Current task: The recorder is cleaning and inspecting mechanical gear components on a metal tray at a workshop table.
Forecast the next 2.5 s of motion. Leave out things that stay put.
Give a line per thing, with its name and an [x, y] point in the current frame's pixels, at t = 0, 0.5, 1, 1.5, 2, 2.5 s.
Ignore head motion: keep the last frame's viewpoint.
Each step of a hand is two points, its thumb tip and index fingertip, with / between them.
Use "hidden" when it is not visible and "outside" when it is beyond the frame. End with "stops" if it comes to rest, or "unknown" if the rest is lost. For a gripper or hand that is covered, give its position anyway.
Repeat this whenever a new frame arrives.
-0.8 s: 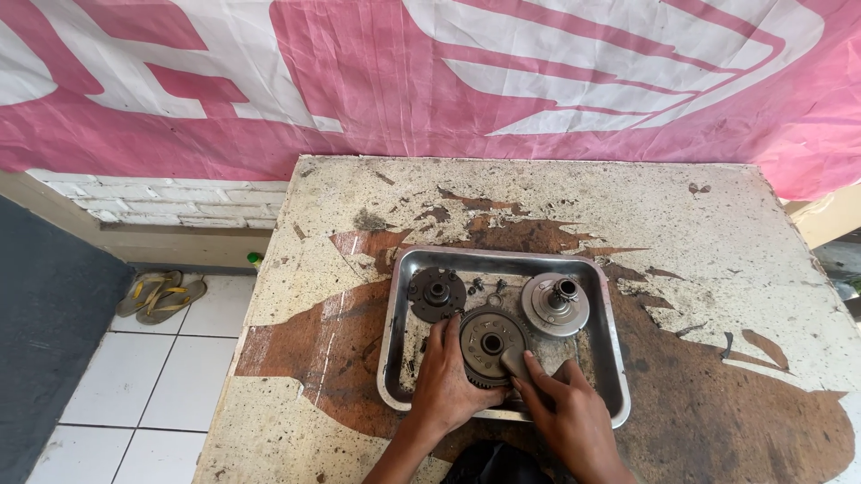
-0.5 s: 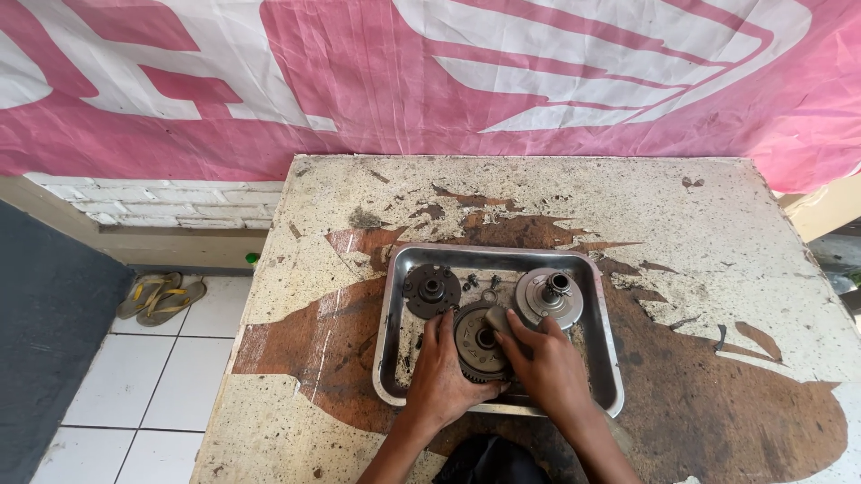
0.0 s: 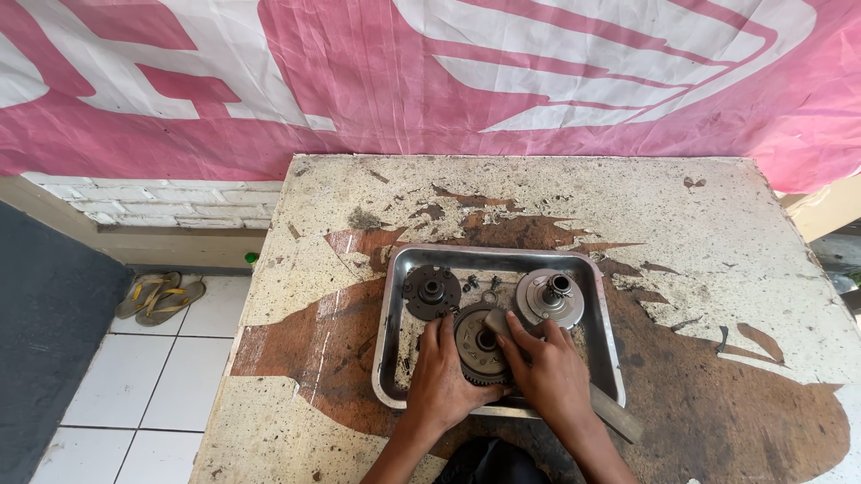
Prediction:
wooden-handled cleaning brush: [499, 323] [500, 340] [506, 355] [499, 339] [489, 310] [498, 330]
right hand: [504, 343]/[513, 321] [505, 362]/[514, 338] [509, 378]/[517, 353] [502, 363]/[510, 337] [492, 331]/[503, 308] [499, 353]/[510, 328]

